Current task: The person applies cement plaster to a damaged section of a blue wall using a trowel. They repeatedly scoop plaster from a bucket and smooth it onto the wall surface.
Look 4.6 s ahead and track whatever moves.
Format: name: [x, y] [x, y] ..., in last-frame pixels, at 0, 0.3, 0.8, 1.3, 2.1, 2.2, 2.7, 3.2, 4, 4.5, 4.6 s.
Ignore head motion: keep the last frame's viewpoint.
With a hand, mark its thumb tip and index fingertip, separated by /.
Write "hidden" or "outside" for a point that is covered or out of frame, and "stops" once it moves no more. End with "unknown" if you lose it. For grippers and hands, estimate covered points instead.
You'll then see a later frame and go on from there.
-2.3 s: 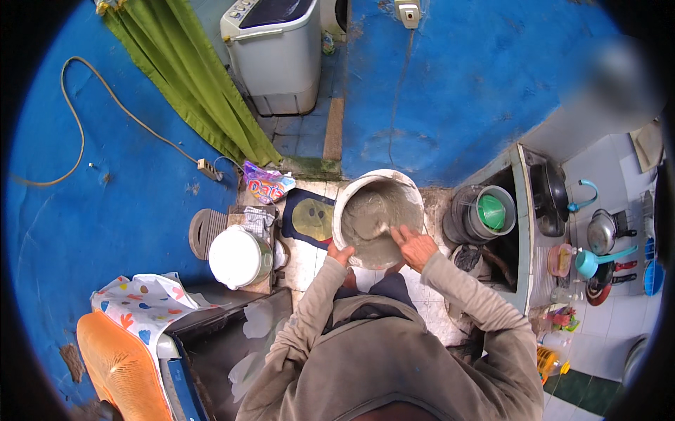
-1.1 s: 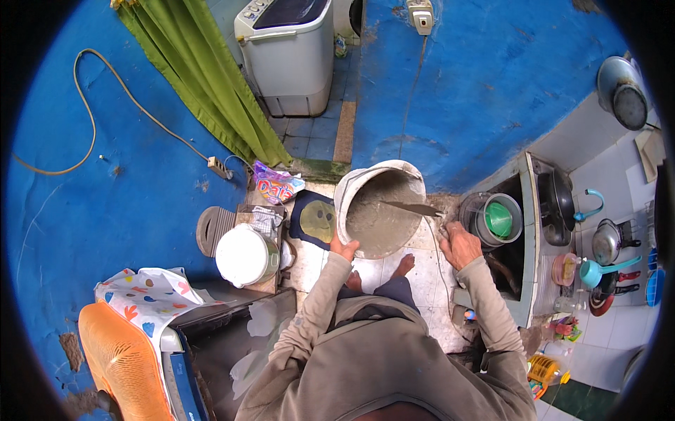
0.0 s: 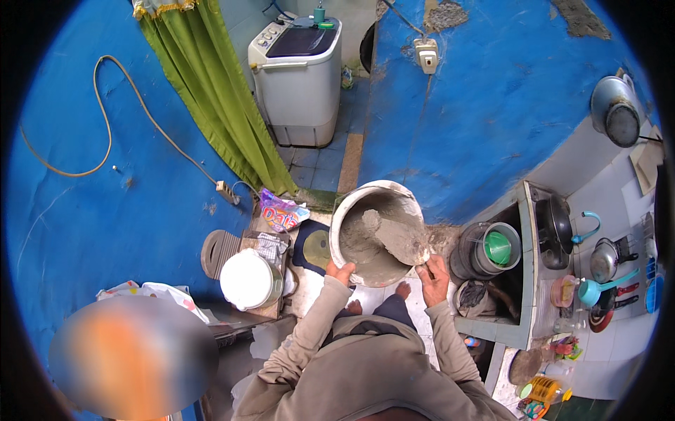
white plaster bucket: [378, 234] [375, 204] [370, 149] [342, 137] [336, 127] [335, 127] [343, 107] [338, 106] stops
metal trowel: [405, 242] [433, 206] [489, 77] outside outside outside outside outside outside outside outside
left hand: [352, 266]/[347, 250] [351, 235]/[348, 223] [339, 181]/[346, 175] [312, 156]/[318, 155] [309, 147]/[313, 142] [308, 145]/[313, 141] [307, 121]/[323, 126] [307, 116]/[318, 120] stops
right hand: [419, 271]/[422, 260] [450, 238]/[455, 226] [511, 115]/[515, 106] [502, 19]/[504, 9] outside outside outside outside outside outside outside

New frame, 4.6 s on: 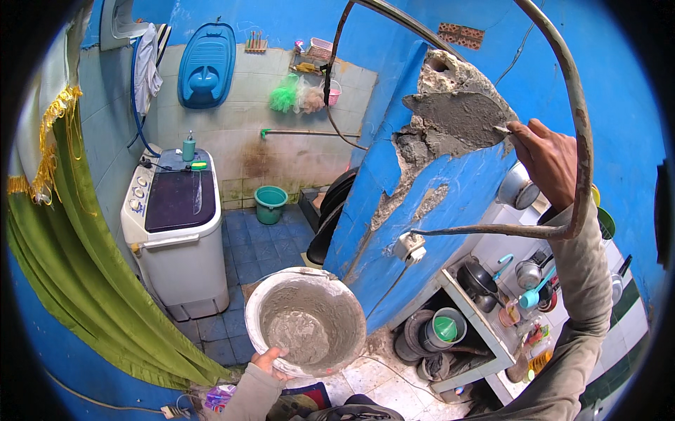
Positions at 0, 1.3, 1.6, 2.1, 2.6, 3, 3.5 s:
white plaster bucket: [305, 322] [305, 321] [305, 322] [302, 322] [306, 324] [321, 339] [322, 337]
metal trowel: [469, 116] [488, 96] [496, 88] [504, 97] [449, 321] [344, 354] [334, 343]
left hand: [281, 350]/[282, 341] [279, 349]/[282, 342] [280, 350]/[282, 342] [280, 352]/[279, 341] [287, 356]/[282, 343] [305, 375]/[290, 352] [307, 373]/[289, 352]
right hand: [522, 139]/[518, 127] [538, 100]/[541, 100] [544, 92]/[548, 96] [555, 134]/[558, 130] [481, 337]/[480, 324] [381, 349]/[369, 341] [360, 359]/[362, 349]

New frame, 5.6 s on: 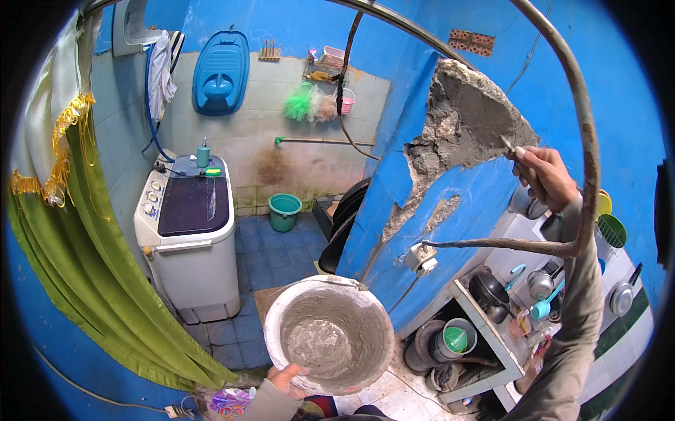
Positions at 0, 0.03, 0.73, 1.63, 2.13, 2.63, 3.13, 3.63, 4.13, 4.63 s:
white plaster bucket: [329, 335] [329, 333] [341, 316] [338, 320] [349, 346] [347, 348] [339, 344] [356, 356] [348, 358] [333, 357]
metal trowel: [485, 119] [486, 123] [509, 117] [517, 142] [482, 299] [457, 306] [520, 227] [377, 371] [352, 376] [352, 376]
stiff gray power cable: [589, 137] [589, 137] [589, 137] [589, 137] [589, 137] [589, 137] [589, 137] [589, 137] [538, 100] [549, 119]
left hand: [305, 370]/[306, 350] [303, 369]/[306, 350] [304, 344]/[314, 331] [304, 351]/[311, 337] [320, 373]/[323, 357] [317, 377]/[320, 362] [311, 373]/[313, 358] [328, 385]/[331, 375] [321, 386]/[323, 373] [305, 387]/[305, 373]
right hand: [527, 150]/[518, 160] [525, 149]/[517, 161] [552, 130]/[559, 149] [559, 168]/[554, 192] [509, 331]/[506, 329] [486, 329]/[486, 324] [542, 269]/[535, 273] [418, 368]/[421, 358] [520, 38]/outside [531, 61]/[524, 53]

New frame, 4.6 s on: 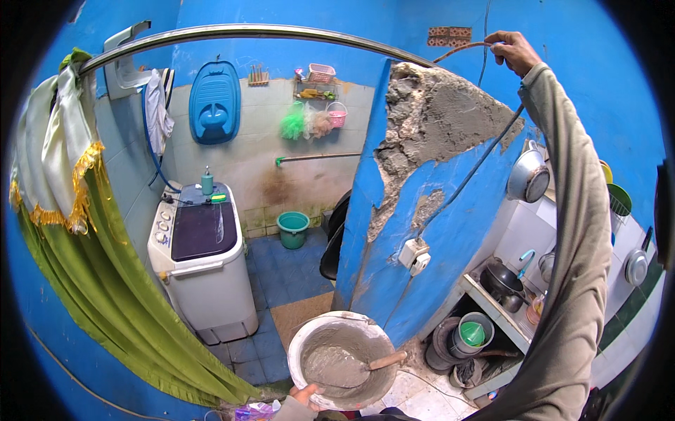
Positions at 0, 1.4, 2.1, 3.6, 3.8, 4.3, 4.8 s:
white plaster bucket: [343, 360] [344, 349] [342, 345] [336, 339] stops
metal trowel: [350, 372] [357, 356] [363, 344] [461, 213] [467, 127] [438, 106] [454, 112]
stiff gray power cable: [524, 100] [516, 112] stops
left hand: [316, 390]/[317, 378] [322, 384]/[322, 369] [322, 382]/[317, 364] [314, 372]/[313, 357] [314, 374]/[312, 358] [310, 375]/[307, 359] [299, 358]/[309, 352]
right hand: [493, 45]/[486, 39] [383, 353]/[382, 347] [406, 339]/[396, 328] [489, 255]/[482, 250] [510, 185]/[495, 186] [484, 123]/[489, 145] [503, 128]/[510, 139]

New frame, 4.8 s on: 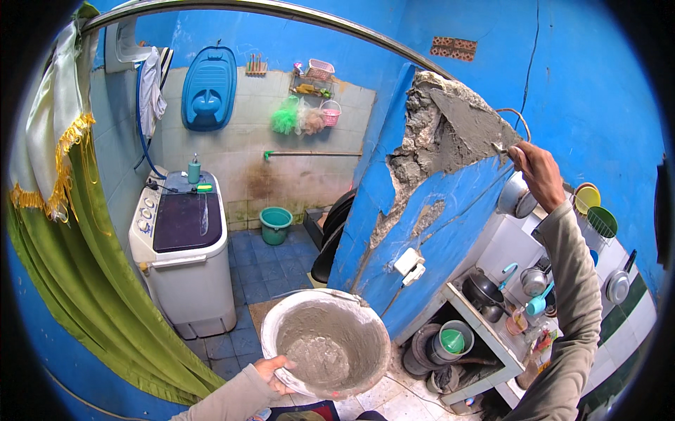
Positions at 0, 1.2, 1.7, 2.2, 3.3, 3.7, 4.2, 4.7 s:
metal trowel: [477, 128] [485, 75] [476, 82] [484, 76] [478, 77] [466, 91] [472, 84] [493, 77]
right hand: [514, 148]/[519, 159] [523, 62]/[532, 61] [514, 62]/[523, 64] [520, 56]/[532, 59] [514, 56]/[524, 57] [507, 80]/[517, 78] [511, 72]/[520, 70] [531, 66]/[538, 63]

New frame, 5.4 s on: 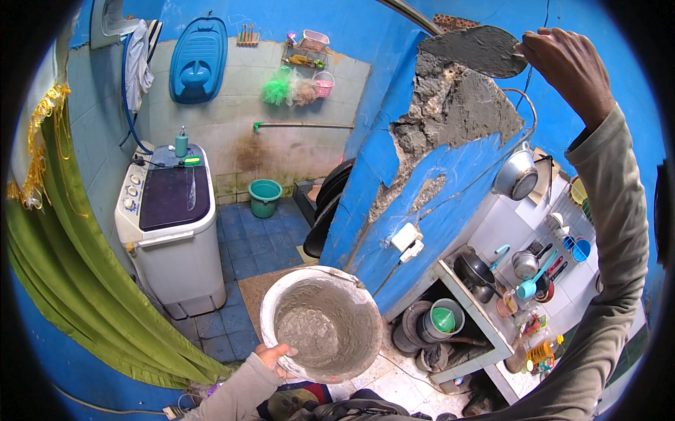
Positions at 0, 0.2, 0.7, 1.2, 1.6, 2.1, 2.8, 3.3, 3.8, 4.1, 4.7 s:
white plaster bucket: [321, 324] [320, 323] [321, 324] [320, 324] [321, 324] [319, 324] [320, 325] [320, 324] [323, 325] [327, 333] [331, 347]
metal trowel: [483, 52] [492, 54] [476, 50] [471, 59] [500, 59] [488, 57] [477, 100] [485, 122] [447, 204] [357, 320] [374, 338]
left hand: [292, 352]/[294, 340] [292, 352]/[294, 340] [293, 352]/[293, 339] [292, 351]/[293, 339] [292, 351]/[294, 339] [291, 352]/[292, 339] [293, 352]/[293, 338] [290, 352]/[291, 340] [295, 356]/[298, 342] [303, 366]/[301, 351] [314, 385]/[304, 369]
right hand: [528, 49]/[535, 46] [537, 52]/[546, 52] [516, 45]/[531, 48] [514, 55]/[519, 56] [541, 64]/[549, 60] [534, 60]/[535, 51] [521, 103]/[529, 104] [524, 137]/[536, 139] [490, 240]/[495, 237] [399, 328]/[404, 317] [414, 330]/[400, 321]

